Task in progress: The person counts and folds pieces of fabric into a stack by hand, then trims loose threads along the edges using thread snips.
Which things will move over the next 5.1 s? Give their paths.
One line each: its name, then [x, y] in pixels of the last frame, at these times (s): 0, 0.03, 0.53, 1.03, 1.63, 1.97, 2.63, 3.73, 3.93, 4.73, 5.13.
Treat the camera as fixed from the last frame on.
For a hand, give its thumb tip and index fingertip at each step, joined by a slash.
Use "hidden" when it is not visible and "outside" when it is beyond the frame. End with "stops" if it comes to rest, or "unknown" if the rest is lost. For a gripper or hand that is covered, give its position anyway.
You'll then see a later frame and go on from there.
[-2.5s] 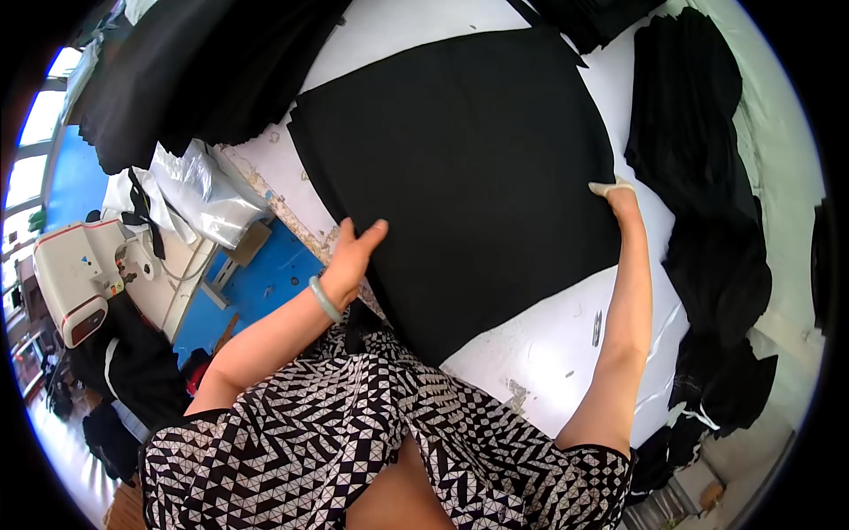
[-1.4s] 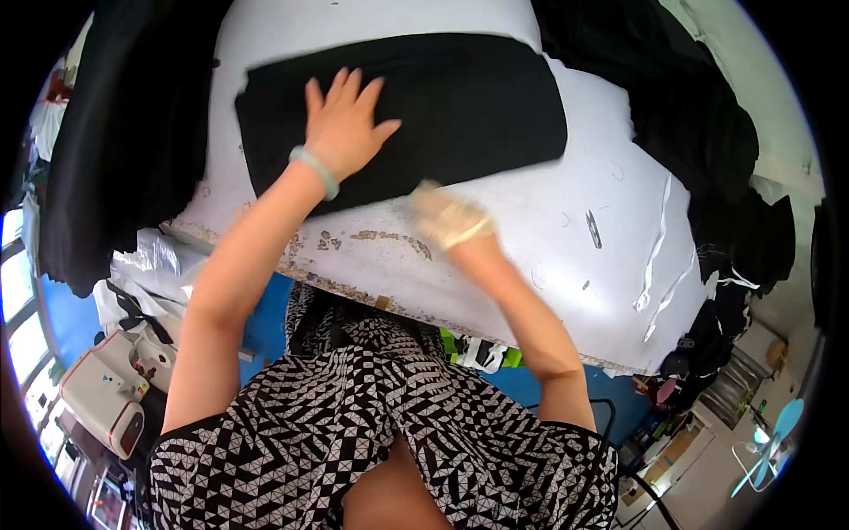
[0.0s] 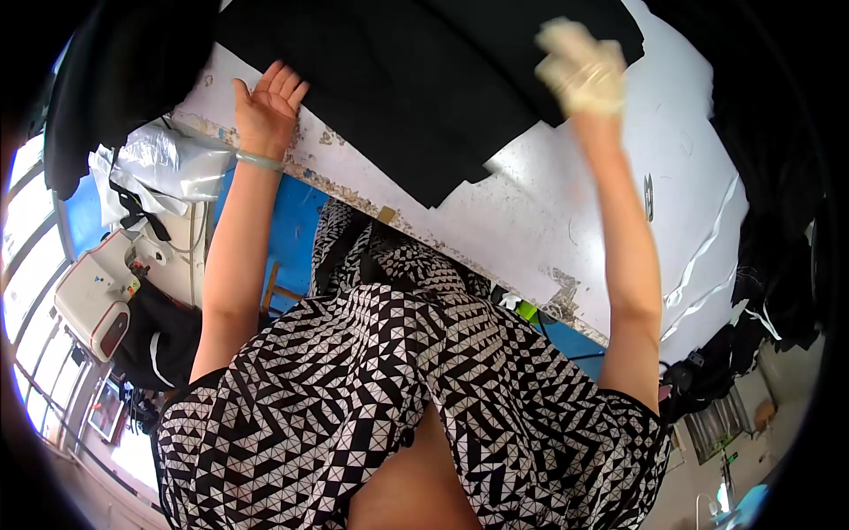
stack of black fabric pieces: [431, 73] [431, 75] [425, 81] [413, 39] [396, 13] [401, 13] [411, 6] [418, 19] [430, 28] [429, 54] [446, 54]
left hand: [232, 77]/[282, 59] [230, 79]/[280, 59] [233, 76]/[277, 58] [226, 84]/[279, 58] [253, 99]/[292, 78] [328, 124]/[381, 123] [355, 194]/[401, 219] [242, 129]/[261, 116] [231, 101]/[241, 86] [521, 138]/[535, 111] [429, 69]/[439, 75]
right hand: [553, 64]/[554, 52] [572, 49]/[574, 36] [541, 78]/[542, 71] [500, 116]/[493, 102] [560, 69]/[561, 49] [575, 61]/[580, 41] [567, 66]/[566, 43] [514, 99]/[512, 88] [579, 44]/[585, 31] [568, 81]/[569, 48] [518, 91]/[550, 54]

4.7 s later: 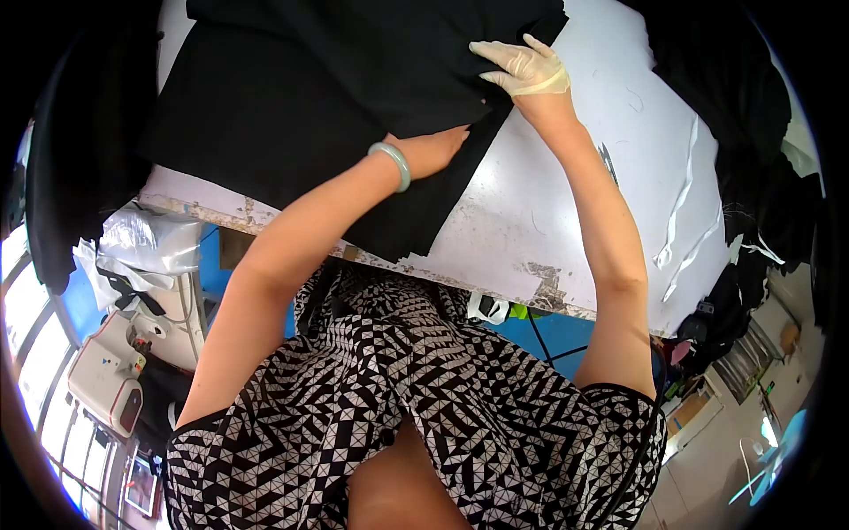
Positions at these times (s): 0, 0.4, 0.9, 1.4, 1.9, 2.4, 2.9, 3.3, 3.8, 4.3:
stack of black fabric pieces: [352, 93] [358, 92] [354, 110] [348, 96] [337, 79] [302, 69] [321, 69] [329, 59] [354, 63] [356, 90]
left hand: [457, 148]/[465, 117] [342, 113]/[356, 114] [347, 70]/[339, 22] [388, 151]/[393, 123] [443, 157]/[450, 139] [241, 162]/[210, 145] [227, 182]/[213, 179] [224, 179]/[229, 182] [252, 157]/[247, 139] [372, 280]/[384, 273]
right hand: [487, 79]/[478, 47] [436, 105]/[458, 60] [487, 43]/[489, 18] [494, 41]/[503, 7] [486, 90]/[459, 54] [482, 42]/[467, 28] [520, 29]/[522, 8] [418, 167]/[409, 160] [423, 159]/[415, 156] [468, 75]/[461, 64]

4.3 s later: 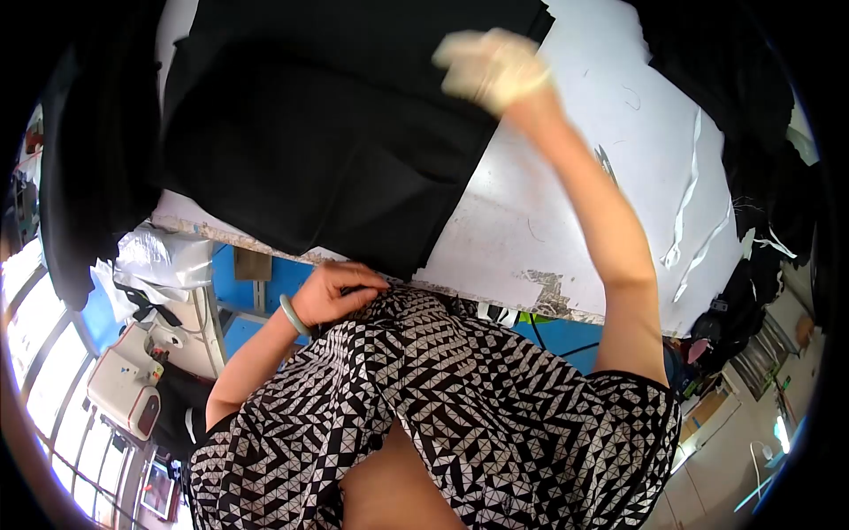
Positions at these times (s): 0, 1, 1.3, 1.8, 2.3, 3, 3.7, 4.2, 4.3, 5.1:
stack of black fabric pieces: [345, 113] [339, 107] [337, 88] [340, 82] [344, 83] [363, 65] [384, 87] [403, 93] [403, 93] [379, 97]
metal thread snips: [605, 163] [605, 163] [605, 163] [605, 163] [605, 163] [605, 163] [605, 163] [605, 163] [605, 163] [629, 172]
left hand: [372, 293]/[384, 285] [189, 200]/[179, 192] [177, 201]/[194, 173] [209, 195]/[218, 185] [400, 289]/[416, 277] [230, 178]/[248, 183] [228, 58]/[210, 54] [236, 85]/[244, 73] [250, 81]/[256, 77] [252, 124]/[241, 111]
right hand: [452, 89]/[445, 79] [466, 56]/[470, 44] [474, 33]/[487, 16] [487, 43]/[496, 24] [505, 27]/[505, 9] [447, 142]/[423, 132] [509, 174]/[508, 168] [521, 157]/[516, 171] [520, 156]/[516, 161] [602, 155]/[622, 146]

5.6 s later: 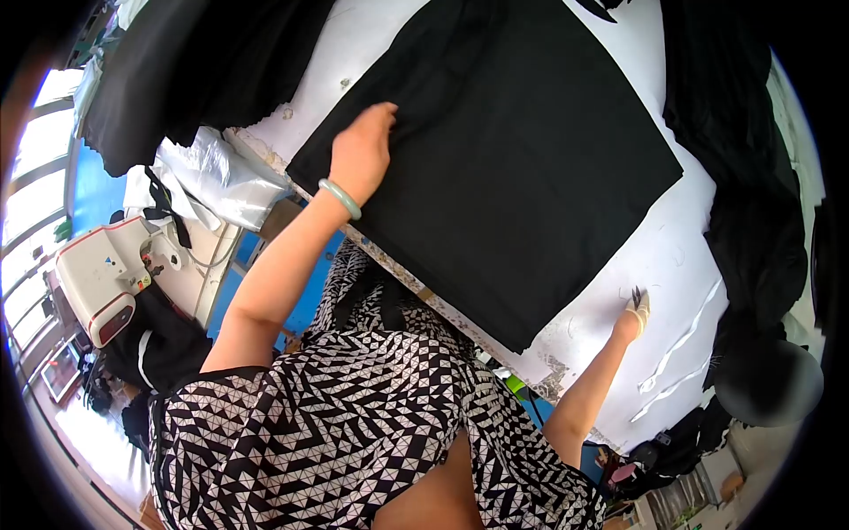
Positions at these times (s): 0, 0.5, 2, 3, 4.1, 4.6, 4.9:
stack of black fabric pieces: [491, 166] [498, 181] [486, 166] [480, 135] [458, 153] outside outside
metal thread snips: [637, 298] [641, 301] [615, 277] [606, 265] [610, 263] [598, 284] [598, 284]
left hand: [388, 123]/[393, 112] [370, 94]/[369, 87] [372, 89]/[345, 78] [322, 72]/[353, 48] [355, 76]/[334, 18] [361, 24]/[381, 11] unknown
right hand: [631, 299]/[645, 291] [636, 303]/[645, 300] [607, 277]/[621, 276] [576, 258]/[599, 244] [587, 222]/[575, 210] [702, 239]/[739, 224] unknown

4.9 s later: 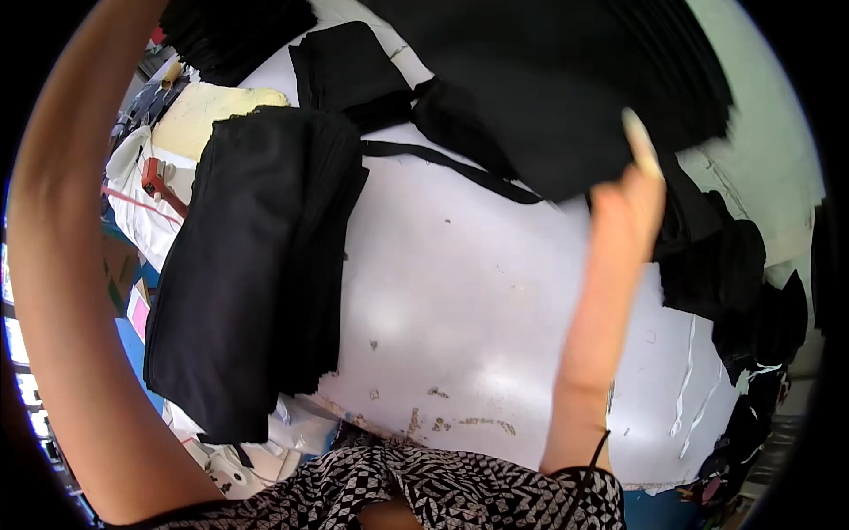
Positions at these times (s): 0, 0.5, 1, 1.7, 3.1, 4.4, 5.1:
stack of black fabric pieces: [435, 175] [346, 65] [352, 72] hidden hidden hidden hidden
stack of black fabric pieces: [491, 110] [491, 110] [494, 97] [515, 325] [489, 363] [490, 350] [491, 353]

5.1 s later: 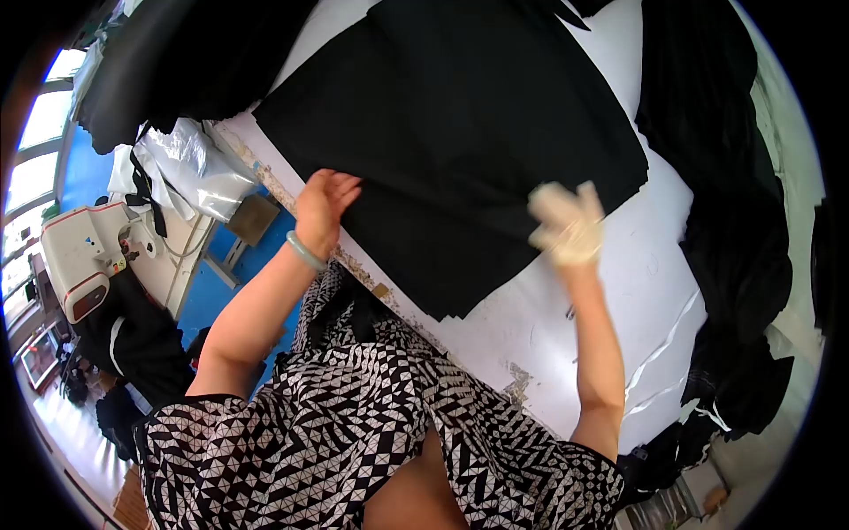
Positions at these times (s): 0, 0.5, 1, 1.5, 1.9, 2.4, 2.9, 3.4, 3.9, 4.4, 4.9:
stack of black fabric pieces: [458, 146] [452, 144] [468, 148] [478, 139] [465, 153] [464, 158] [456, 137] [454, 136] [457, 141] [482, 146] [481, 162]
left hand: [331, 170]/[347, 167] [454, 319]/[450, 325] [434, 283]/[446, 263] [433, 299]/[440, 298] [335, 177]/[353, 179] [309, 182]/[310, 175] [316, 157]/[345, 157] [320, 167]/[327, 166] [304, 171]/[314, 175] [493, 146]/[490, 122] [387, 240]/[376, 226]
right hand: [550, 214]/[554, 199] [602, 182]/[610, 166] [582, 189]/[591, 178] [567, 195]/[575, 187] [553, 201]/[559, 194] [546, 202]/[554, 191] [590, 179]/[601, 164] [561, 203]/[568, 190] [541, 224]/[548, 205] [598, 178]/[598, 165] [609, 179]/[607, 166]

